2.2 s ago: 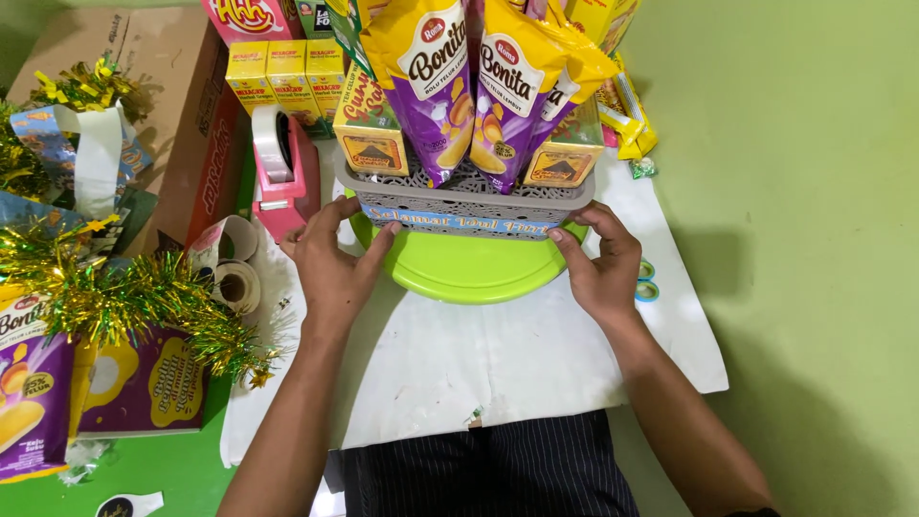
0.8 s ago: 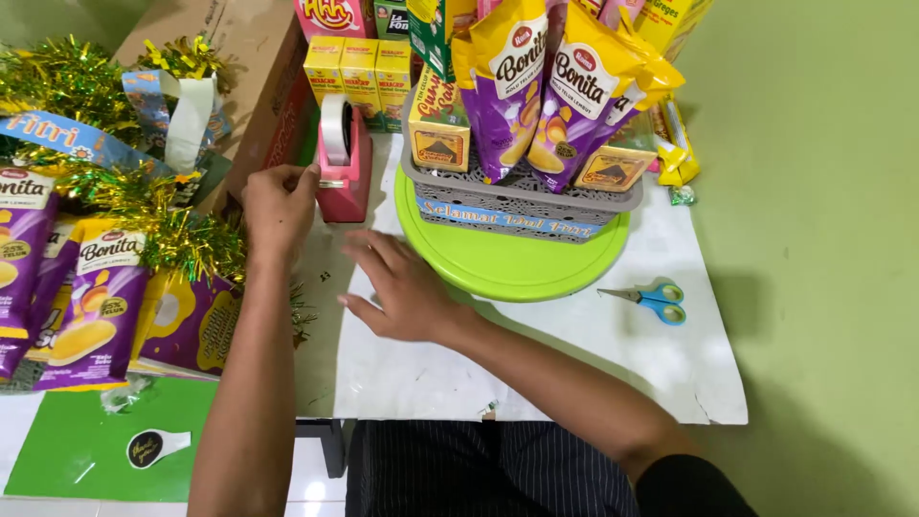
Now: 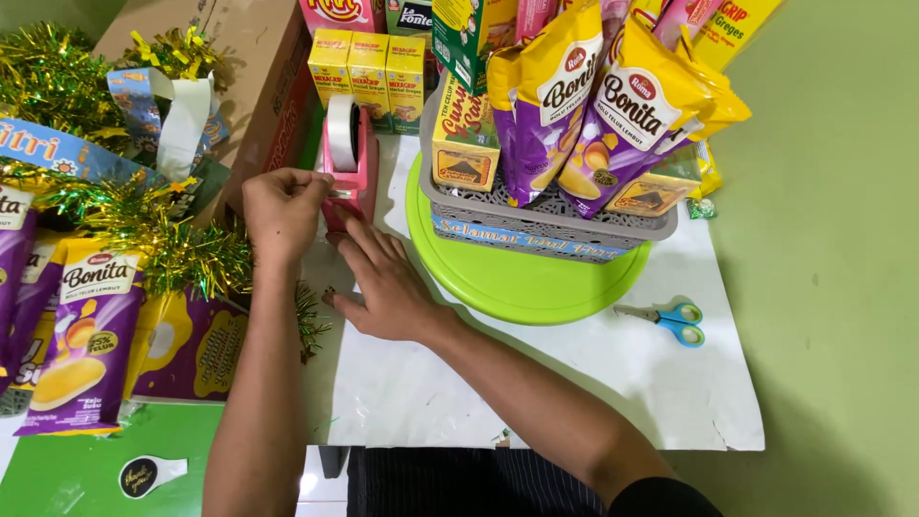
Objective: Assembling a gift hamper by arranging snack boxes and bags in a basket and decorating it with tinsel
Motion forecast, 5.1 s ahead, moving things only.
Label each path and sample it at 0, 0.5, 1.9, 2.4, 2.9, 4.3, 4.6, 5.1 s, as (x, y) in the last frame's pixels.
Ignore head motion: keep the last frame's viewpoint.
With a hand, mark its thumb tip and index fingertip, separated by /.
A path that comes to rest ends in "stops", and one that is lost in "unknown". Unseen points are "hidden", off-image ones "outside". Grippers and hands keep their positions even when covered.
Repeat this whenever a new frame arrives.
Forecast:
left hand: (325, 179)/(325, 176) (324, 179)/(327, 181) (312, 167)/(303, 164) (330, 178)/(332, 185) (340, 197)/(340, 207) (338, 202)/(337, 208) stops
right hand: (333, 298)/(336, 247) (336, 282)/(335, 220) (344, 229)/(341, 184) (348, 224)/(343, 178) (351, 259)/(349, 211) (351, 277)/(342, 243) stops

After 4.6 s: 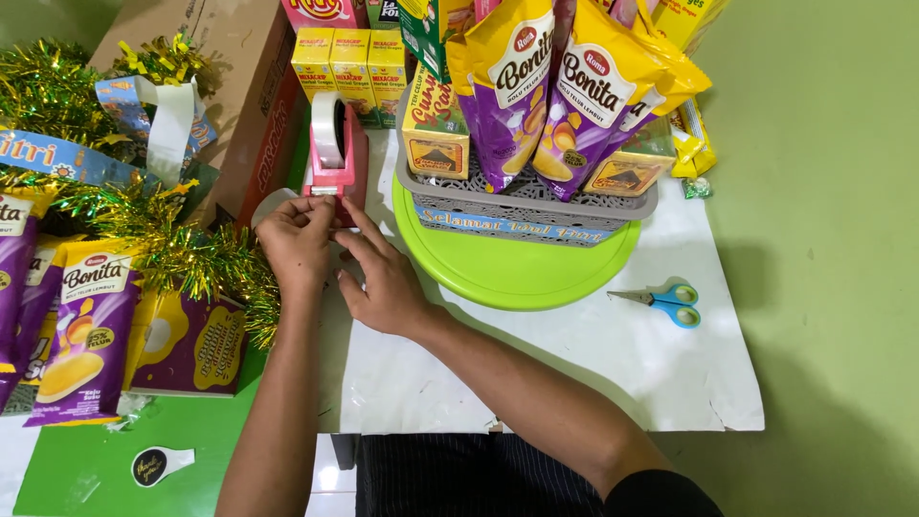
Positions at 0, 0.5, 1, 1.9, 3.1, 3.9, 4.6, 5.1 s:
left hand: (330, 200)/(330, 203) (329, 203)/(326, 205) (317, 205)/(315, 210) (391, 282)/(426, 260) (495, 308)/(513, 266) (505, 309)/(520, 267) (506, 311)/(518, 275) (507, 313)/(519, 276)
right hand: (343, 271)/(331, 236) (343, 271)/(335, 239) (343, 277)/(336, 256) (440, 267)/(434, 258) (538, 237)/(549, 247) (536, 239)/(531, 226) (546, 282)/(528, 227) (542, 276)/(520, 223)

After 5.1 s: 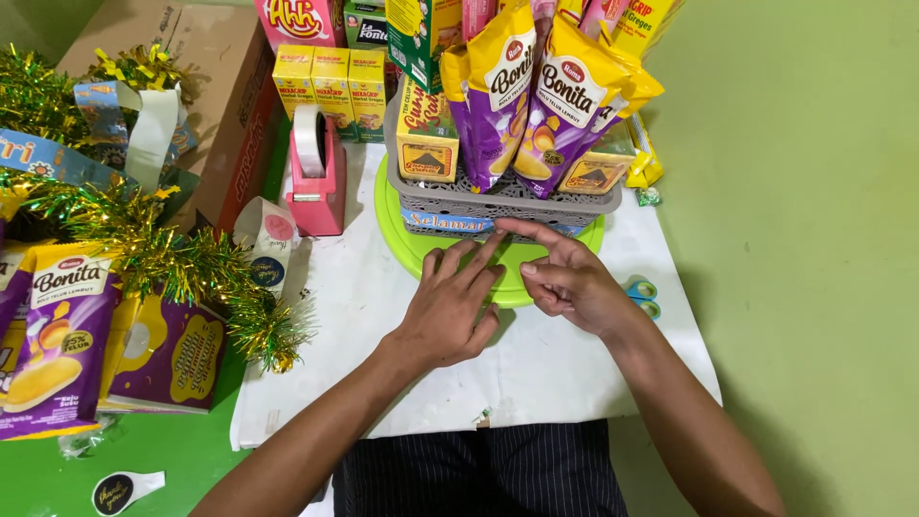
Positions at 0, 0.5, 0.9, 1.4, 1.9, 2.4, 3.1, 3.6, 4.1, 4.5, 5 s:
gray basket filled with snacks: (503, 158) (503, 158) (499, 157) (501, 153) (514, 163) (509, 148) (502, 156) (512, 156) (516, 152) (534, 151) (535, 205)
lime green turntable: (488, 241) (488, 241) (491, 242) (494, 240) (497, 242) (498, 241) (494, 243) (496, 240) (497, 241) (510, 243) (499, 249)
left hand: (491, 309)/(501, 274) (488, 310)/(499, 275) (490, 295)/(480, 271) (390, 225)/(383, 197) (391, 235)/(393, 226) (372, 227)/(384, 227) (399, 230)/(396, 226) (401, 230)/(391, 206) (405, 236)/(395, 202) (397, 232)/(390, 201) (394, 231)/(386, 207)
right hand: (525, 268)/(501, 223) (519, 263)/(492, 222) (593, 277)/(590, 268) (609, 279)/(613, 273) (597, 282)/(618, 248) (557, 328)/(553, 307) (568, 298)/(584, 273) (576, 294)/(588, 265) (570, 298)/(579, 267) (577, 346)/(560, 310) (567, 310)/(578, 275)

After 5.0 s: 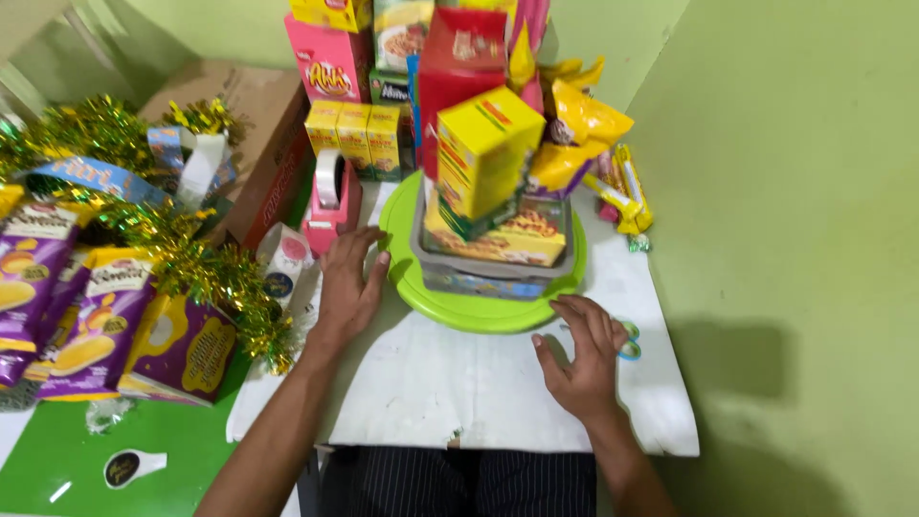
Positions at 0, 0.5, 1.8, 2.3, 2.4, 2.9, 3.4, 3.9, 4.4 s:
right hand: (537, 338)/(549, 305) (546, 335)/(556, 309) (559, 335)/(564, 305) (559, 335)/(565, 303) (560, 334)/(565, 303) (560, 334)/(566, 303) (560, 334)/(566, 304) (556, 334)/(565, 305) (551, 331)/(562, 300)

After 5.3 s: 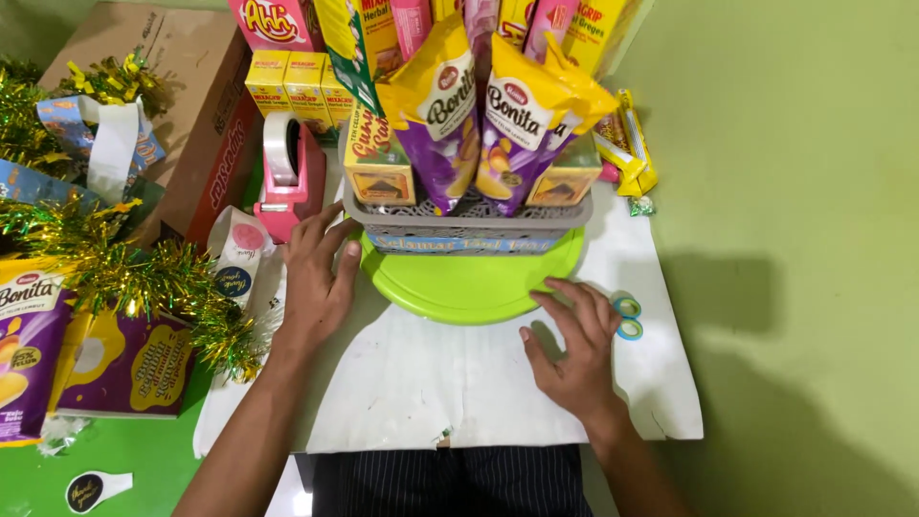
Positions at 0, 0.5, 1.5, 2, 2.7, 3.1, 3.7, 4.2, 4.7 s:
left hand: (353, 244)/(360, 224) (358, 245)/(348, 215) (359, 251)/(353, 250) (360, 254)/(348, 276) (354, 250)/(351, 273) (348, 248)/(329, 226) (343, 249)/(339, 224) (336, 240)/(335, 257) (311, 294)/(310, 260)
right hand: (522, 326)/(531, 295) (529, 329)/(540, 293) (544, 314)/(552, 272) (542, 325)/(559, 276) (545, 322)/(567, 275) (541, 316)/(567, 273) (540, 314)/(566, 272) (568, 302)/(583, 288) (553, 312)/(567, 297)

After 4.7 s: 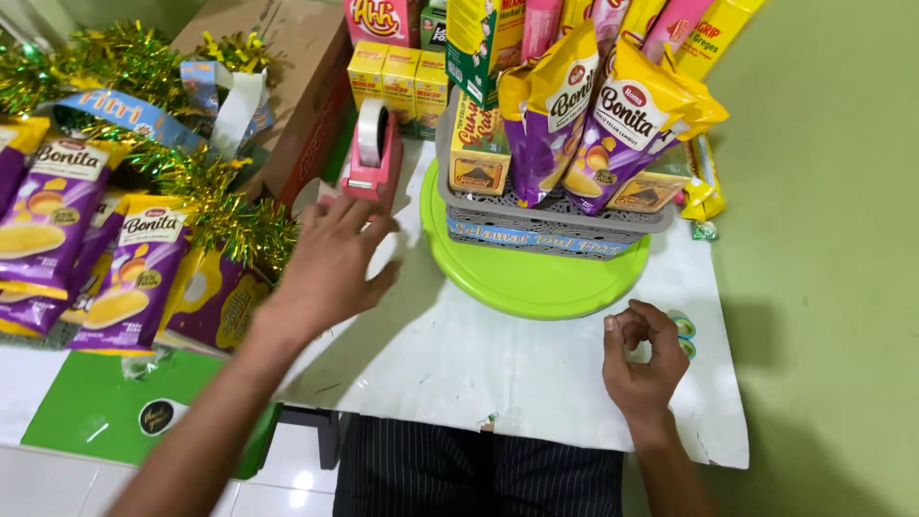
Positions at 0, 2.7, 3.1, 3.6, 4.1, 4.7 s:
gold and green tinsel garland: (208, 201) (791, 409) (729, 417) (711, 405) (619, 392) (619, 392)
blue greeting sticker strip with white backing: (230, 101) (236, 111) (249, 112) (134, 49) outside (285, 129)
dark green greeting card packet: hidden hidden hidden hidden (251, 70) (465, 252)
left hand: (390, 266)/(394, 234) (274, 216)/(281, 201) (254, 127)/(248, 115) outside outside (252, 82)/(241, 77)
right hand: (614, 318)/(631, 305) outside (856, 396)/(864, 365) (803, 381)/(806, 356) (435, 370)/(455, 288) (470, 250)/(468, 244)

